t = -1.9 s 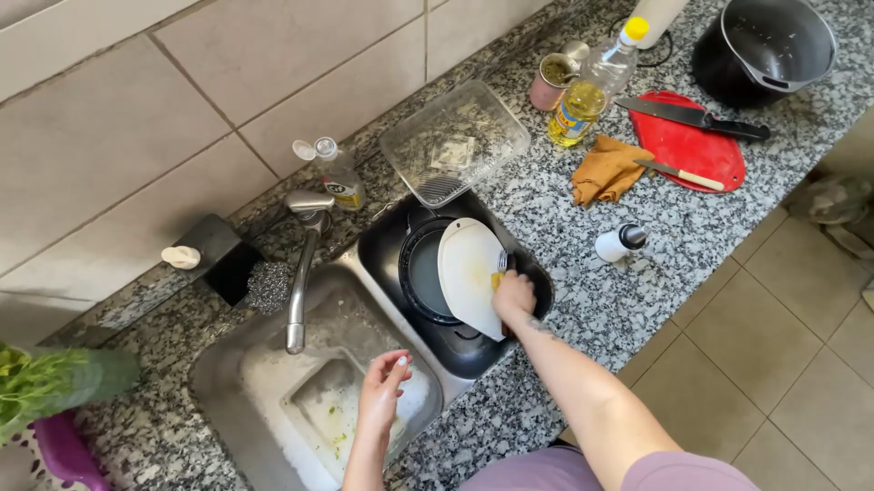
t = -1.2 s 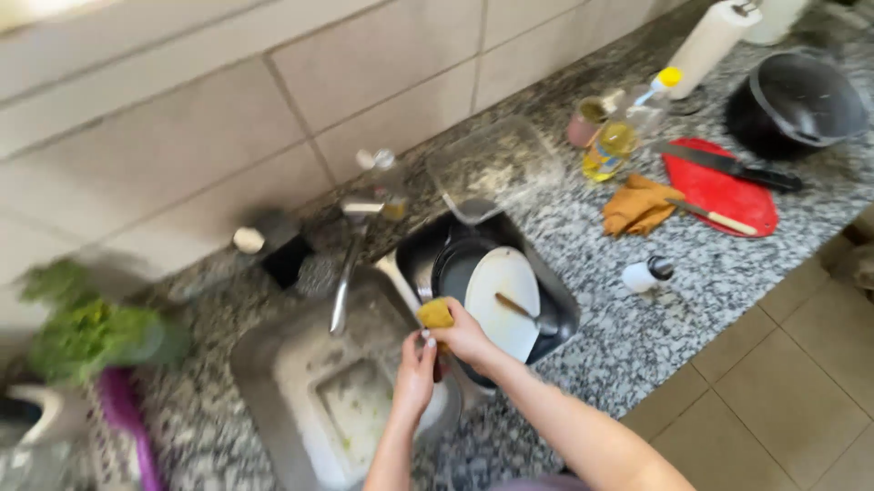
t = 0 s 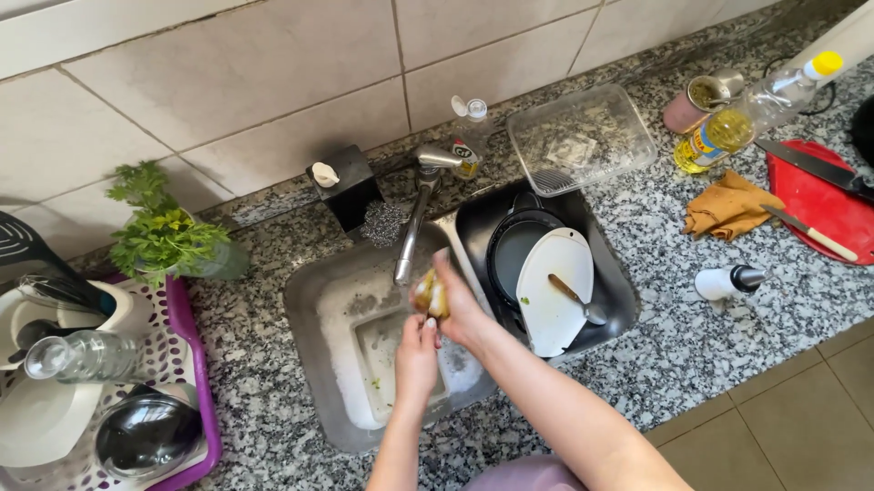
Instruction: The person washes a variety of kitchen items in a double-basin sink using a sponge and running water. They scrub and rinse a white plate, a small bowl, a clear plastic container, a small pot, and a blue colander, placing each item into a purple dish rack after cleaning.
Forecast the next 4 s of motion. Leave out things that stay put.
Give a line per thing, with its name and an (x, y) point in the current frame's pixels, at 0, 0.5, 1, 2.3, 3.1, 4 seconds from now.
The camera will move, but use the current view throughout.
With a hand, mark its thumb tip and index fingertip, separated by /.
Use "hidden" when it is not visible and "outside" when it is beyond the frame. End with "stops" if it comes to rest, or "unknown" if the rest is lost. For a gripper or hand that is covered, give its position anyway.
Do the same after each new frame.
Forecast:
yellow sponge: (433, 295) hidden hidden (378, 314) hidden hidden
metal fork with dark handle: (432, 321) (419, 324) (422, 344) (378, 346) (406, 354) (394, 300)
wooden-handled spoon: (576, 299) (562, 287) (547, 275) (380, 294) (413, 340) (402, 294)
left hand: (429, 323)/(433, 328) (416, 348)/(421, 334) (439, 315)/(438, 321) (381, 340)/(388, 326) (410, 331)/(415, 321) (413, 302)/(415, 295)
right hand: (437, 251)/(427, 278) (503, 211)/(519, 217) (544, 289)/(548, 276) (386, 261)/(375, 294) (395, 298)/(407, 307) (384, 297)/(384, 297)

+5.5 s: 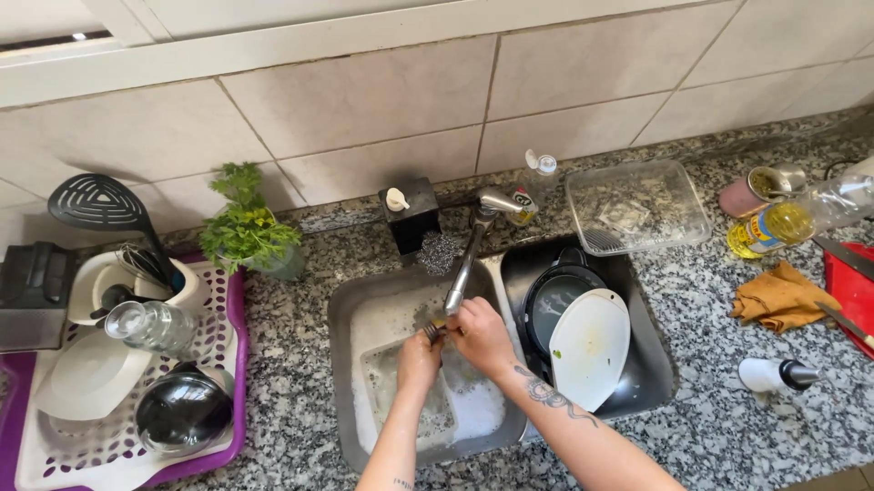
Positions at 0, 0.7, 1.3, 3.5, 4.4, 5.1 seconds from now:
flat white plate: (590, 348) (590, 348) (590, 348) (590, 348) (390, 378) (427, 348)
left hand: (440, 336)/(435, 343) (443, 341)/(439, 350) (454, 331)/(449, 319) (252, 302)/(253, 291) (339, 392)/(346, 388) (406, 391)/(385, 339)
right hand: (451, 327)/(457, 329) (448, 327)/(453, 326) (448, 322)/(443, 340) (589, 324)/(570, 302) (457, 321)/(452, 314) (415, 304)/(419, 304)

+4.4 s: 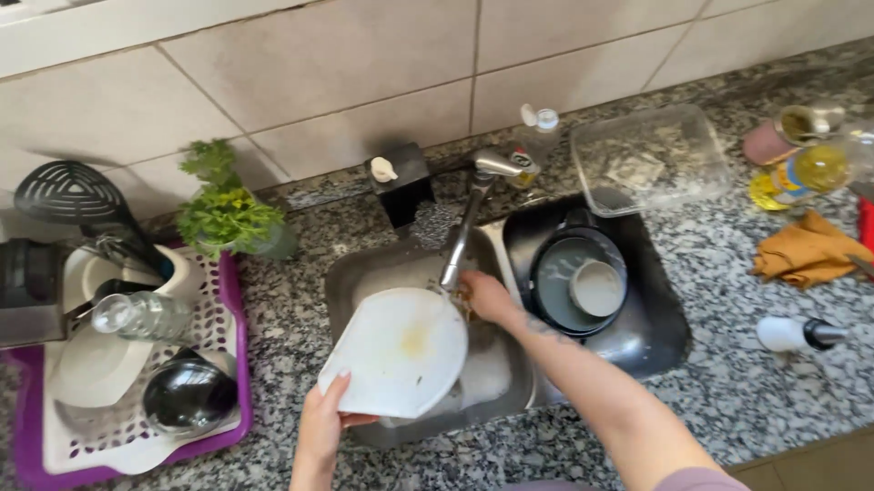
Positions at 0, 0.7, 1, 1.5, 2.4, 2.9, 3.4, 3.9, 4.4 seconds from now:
yellow sponge: (462, 293) hidden hidden hidden hidden hidden hidden hidden (471, 337)
flat white plate: (399, 352) (435, 321) (418, 324) (428, 329) (440, 306) (455, 319) (465, 316) (422, 303) (422, 330)
left hand: (346, 370)/(355, 364) (414, 368)/(390, 314) (394, 384)/(372, 327) (401, 397)/(386, 333) (383, 314)/(362, 297) (428, 297)/(404, 295) (428, 303)/(414, 290) (491, 347)/(470, 302) (419, 299)/(399, 270)
right hand: (466, 288)/(461, 281) (420, 276)/(424, 275) (448, 271)/(448, 278) (446, 261)/(448, 263) (495, 298)/(494, 281) (489, 330)/(488, 304) (495, 342)/(499, 312) (481, 310)/(483, 290) (453, 311)/(448, 305)

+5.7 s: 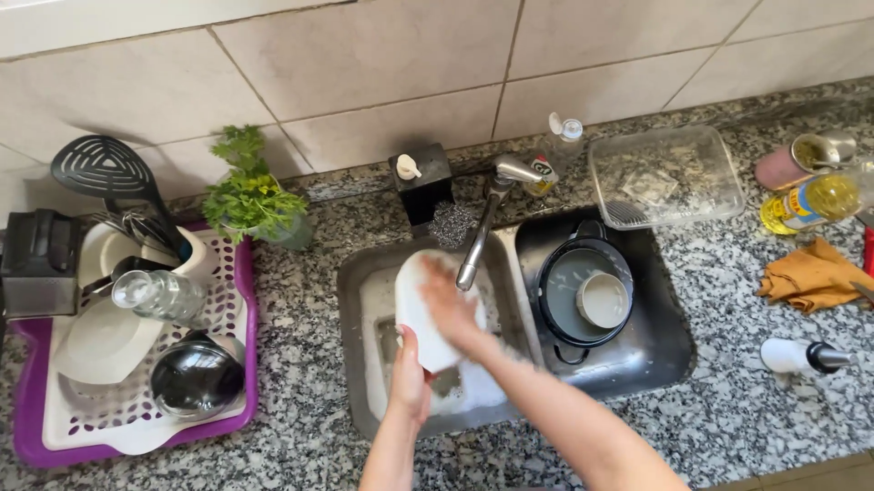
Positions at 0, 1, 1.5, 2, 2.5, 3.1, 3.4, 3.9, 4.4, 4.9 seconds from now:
flat white plate: (434, 310) (404, 317) (429, 367) (223, 159) (99, 167) (118, 213) stops
box grater with black top: (40, 263) (40, 263) (40, 263) (67, 245) (16, 256) (41, 263) (20, 274) (50, 261) (39, 274) (39, 274)
left hand: (404, 329)/(429, 320) (426, 365)/(412, 350) (286, 456)/(289, 432) (27, 274)/(15, 265) outside outside outside outside outside (336, 445)/(343, 438)
right hand: (426, 281)/(438, 262) (449, 366)/(433, 359) (415, 385)/(420, 361) (89, 161)/(113, 135) (45, 144)/(23, 131) (12, 170)/outside outside (134, 304)/(124, 300) (44, 376)/(60, 364) (557, 410)/(557, 398)

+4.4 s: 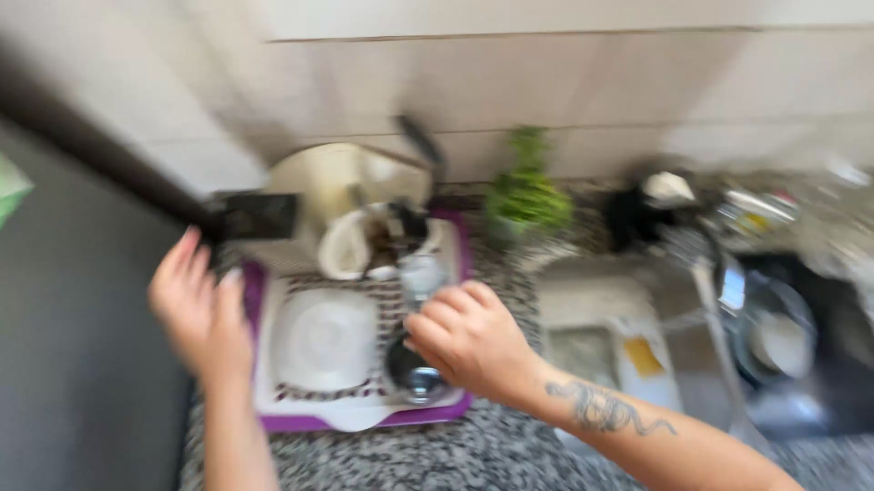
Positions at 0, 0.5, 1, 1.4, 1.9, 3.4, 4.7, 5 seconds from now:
small white bowl: (781, 344) (781, 344) (780, 337) (729, 351) (614, 335) (666, 349) (651, 328) (673, 336)
left hand: (238, 280)/(194, 250) (569, 450)/(573, 443) (717, 426)/(720, 418) (802, 384)/(753, 319) (599, 321)/(593, 326) (662, 315)/(659, 333) (674, 353)/(676, 349) (684, 386)/(698, 363)
right hand: (412, 336)/(418, 326) (808, 449)/(798, 437) (784, 352)/(776, 344) (744, 336)/(718, 332) (639, 375)/(636, 367) (675, 337)/(669, 337) (679, 314)/(658, 319) (691, 337)/(676, 318)

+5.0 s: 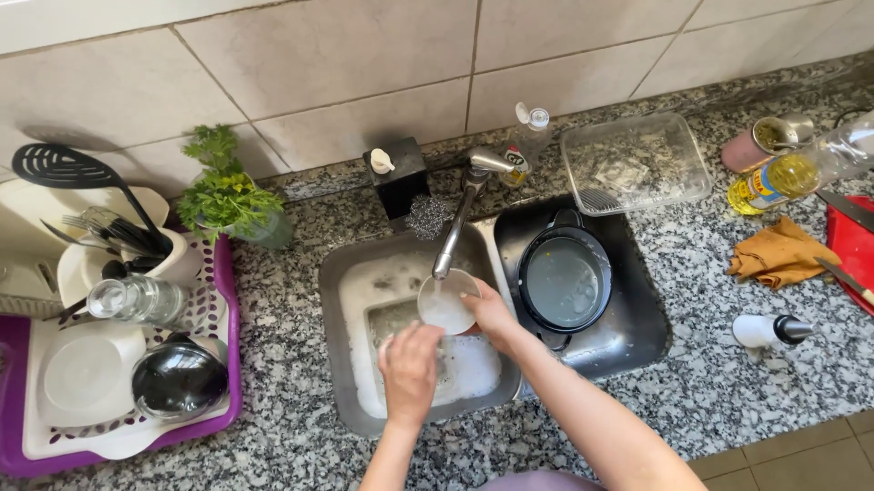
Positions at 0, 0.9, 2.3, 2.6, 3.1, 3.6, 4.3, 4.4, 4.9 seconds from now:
yellow sponge: (459, 319) (459, 319) (406, 312) (408, 361) hidden hidden hidden hidden hidden
small white bowl: (448, 301) (155, 365) (130, 366) stops
clear plastic container: (406, 348) (406, 348) (443, 342) (420, 323) (396, 305) (430, 319) (412, 325) (431, 325) (438, 310)
left hand: (433, 352)/(439, 328) (175, 380)/(108, 365) (424, 354)/(389, 314) (404, 345)/(366, 300) (396, 335)/(339, 323) (379, 338)/(370, 312) (356, 309)/(349, 310) (369, 307)/(372, 311) (458, 284)/(438, 278)
right hand: (461, 300)/(455, 284) (437, 323)/(440, 322) (409, 321)/(410, 299) (398, 344)/(405, 357) (443, 317)/(459, 311) (480, 315)/(489, 277) (461, 293)/(458, 305) (475, 295)/(469, 296) (487, 293)/(480, 296)

